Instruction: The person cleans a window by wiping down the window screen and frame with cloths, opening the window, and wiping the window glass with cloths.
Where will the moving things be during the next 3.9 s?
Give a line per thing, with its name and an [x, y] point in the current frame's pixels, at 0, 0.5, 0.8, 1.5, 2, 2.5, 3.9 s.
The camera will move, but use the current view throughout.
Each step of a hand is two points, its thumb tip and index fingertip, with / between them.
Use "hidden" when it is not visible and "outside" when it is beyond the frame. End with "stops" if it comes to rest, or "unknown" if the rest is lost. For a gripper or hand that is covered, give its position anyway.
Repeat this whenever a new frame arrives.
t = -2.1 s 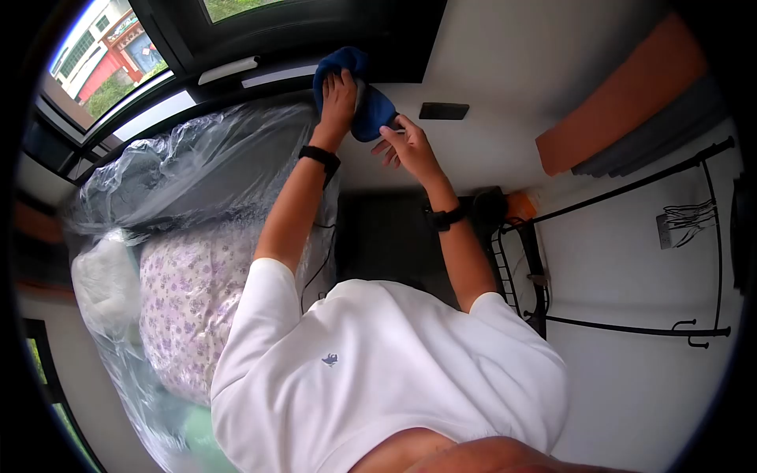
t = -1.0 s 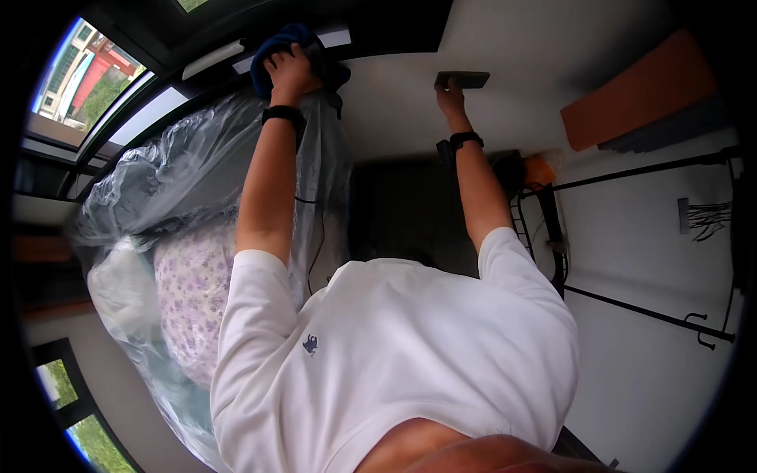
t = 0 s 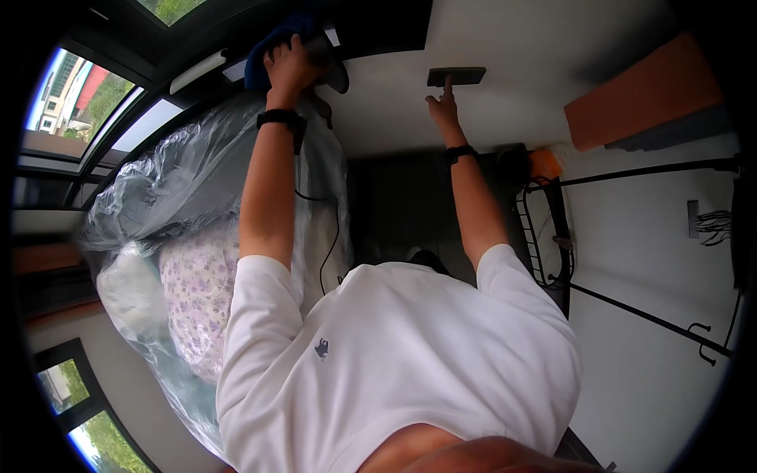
blue and grey cleaning cloth: [293, 53] [290, 57] [317, 41] [239, 51] [289, 25] [235, 55] [225, 76]
white plastic bar: [198, 71] [198, 71] [198, 71] [198, 71] [198, 71] [198, 69] [177, 66]
left hand: [326, 60]/[296, 31] [322, 68]/[290, 32] [363, 60]/[340, 15] [269, 52]/[269, 36] [298, 19]/[301, 8] [194, 80]/[181, 69] [168, 79]/[166, 77]
right hand: [425, 93]/[449, 74] [418, 94]/[441, 78] [398, 105]/[408, 82] [255, 77]/[247, 45] [301, 25]/[329, 7] [230, 58]/[232, 43] [228, 66]/[230, 58]

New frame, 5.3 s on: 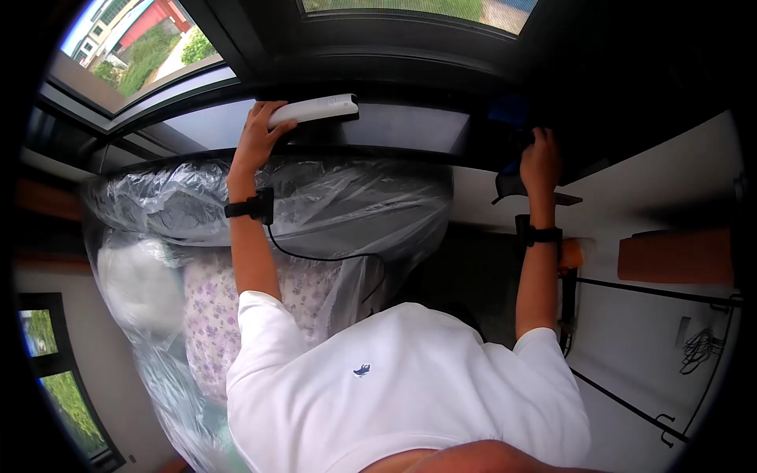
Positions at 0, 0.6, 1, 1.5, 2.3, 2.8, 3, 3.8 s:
blue and grey cleaning cloth: [512, 132] [514, 116] [461, 115] [257, 124] [503, 133] [452, 127] [441, 120] [430, 215]
white plastic bar: [312, 110] [195, 124] [192, 131] [178, 161] stops
dark-framed hinged mesh window screen: [420, 17] [420, 17] [420, 17] [420, 17] [420, 17] outside outside [472, 43]
left hand: [297, 117]/[287, 101] [186, 135]/[175, 124] [197, 128]/[187, 118] [255, 150]/[258, 136] outside unknown
right hand: [532, 141]/[534, 127] [534, 126]/[536, 111] [477, 122]/[482, 104] [263, 144]/[263, 128] [506, 121]/[517, 110] [455, 123]/[467, 117] [445, 117]/[456, 112] [440, 217]/[445, 199]

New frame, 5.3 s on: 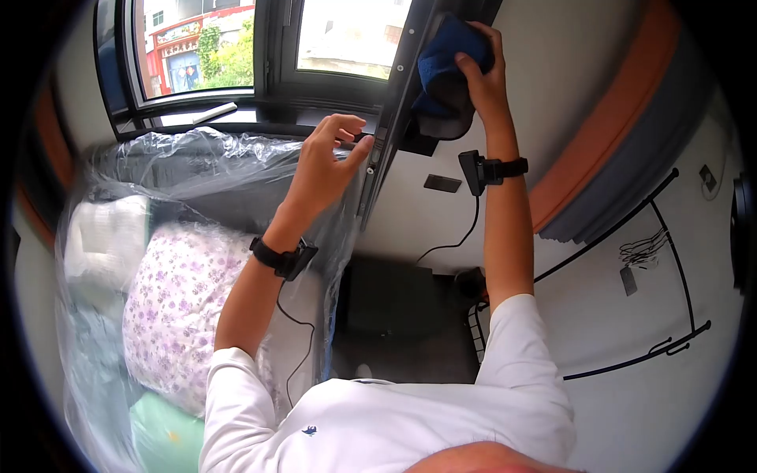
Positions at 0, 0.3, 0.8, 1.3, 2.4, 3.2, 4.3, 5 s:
blue and grey cleaning cloth: [450, 73] [445, 72] [449, 63] [447, 63] [436, 80] [449, 60] [454, 74] [575, 151]
dark-framed hinged mesh window screen: [420, 83] [409, 82] [406, 71] [396, 72] [409, 33] [420, 34] [413, 65] [493, 101]
left hand: [368, 136]/[362, 122] [388, 150]/[368, 109] [391, 137]/[380, 115] [398, 132]/[381, 98] [445, 146]/[433, 106] [457, 118]/[462, 88] [430, 81]/[419, 74] [558, 185]/[539, 118]
right hand: [454, 52]/[465, 23] [445, 64]/[460, 13] [440, 53]/[466, 16] [444, 66]/[470, 45] [422, 88]/[436, 79] [440, 61]/[443, 54] [440, 78]/[441, 61] [565, 131]/[568, 122]

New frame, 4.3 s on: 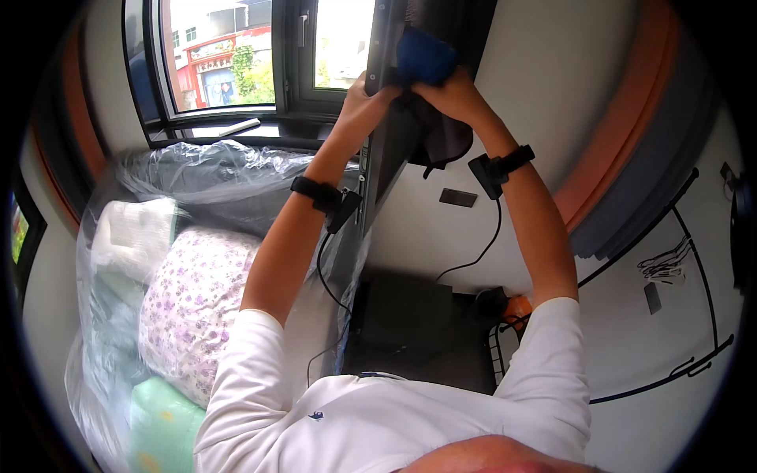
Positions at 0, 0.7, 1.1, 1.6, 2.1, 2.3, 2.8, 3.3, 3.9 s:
blue and grey cleaning cloth: [431, 78] [574, 147] [547, 217] [552, 128] [524, 128] [535, 136] [502, 128] [461, 111] [464, 153]
dark-framed hinged mesh window screen: [408, 77] [507, 109] [513, 117] [500, 126] [511, 96] [511, 104] [513, 116] [516, 130] [511, 131]
left hand: [398, 85]/[393, 81] [552, 182]/[527, 114] [531, 184]/[534, 133] [564, 121]/[560, 93] [529, 117]/[519, 101] [534, 144]/[530, 116] [496, 147]/[494, 114] [458, 116]/[461, 92] [453, 164]/[465, 145]
right hand: [416, 83]/[417, 68] [559, 126]/[563, 117] [548, 199]/[550, 213] [551, 141]/[558, 115] [526, 167]/[540, 144] [534, 154]/[579, 144] [545, 162]/[588, 151] [541, 164]/[584, 148] [545, 165]/[587, 153]

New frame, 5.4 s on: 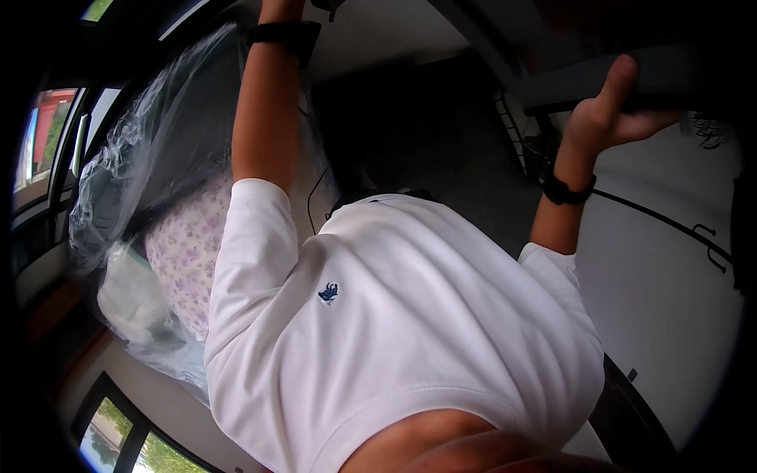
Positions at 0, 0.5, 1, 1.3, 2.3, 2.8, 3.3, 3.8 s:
blue and grey cleaning cloth: hidden outside [456, 38] outside outside outside outside outside
dark-framed hinged mesh window screen: hidden [602, 21] [579, 23] [552, 5] outside outside outside hidden

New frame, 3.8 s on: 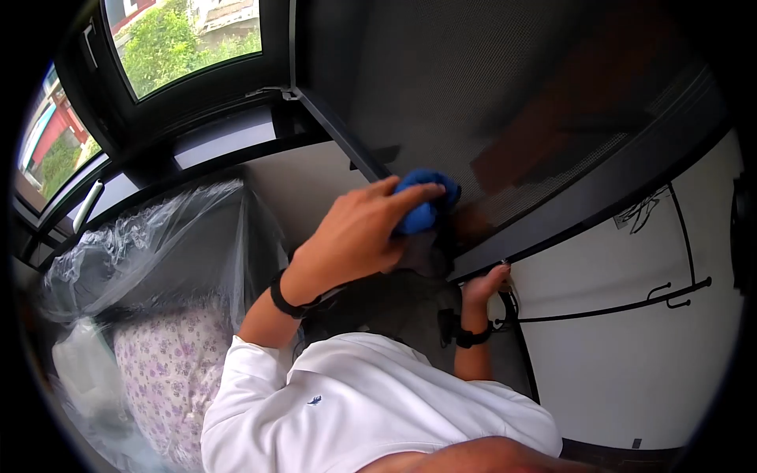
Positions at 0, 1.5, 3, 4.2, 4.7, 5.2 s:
blue and grey cleaning cloth: [426, 208] hidden [298, 50] [291, 81] outside [310, 43]
dark-framed hinged mesh window screen: [497, 106] [496, 138] [469, 99] [480, 100] [487, 57] [472, 64]
left hand: [393, 227]/[433, 183] outside [313, 50]/[304, 33] [294, 78]/[290, 59] [363, 0]/outside [339, 24]/[328, 8]
right hand: [503, 264]/[501, 239] [513, 265]/[499, 238] [512, 261]/[509, 233] [508, 259]/[499, 231] [497, 253]/[487, 225] [500, 257]/[483, 233]

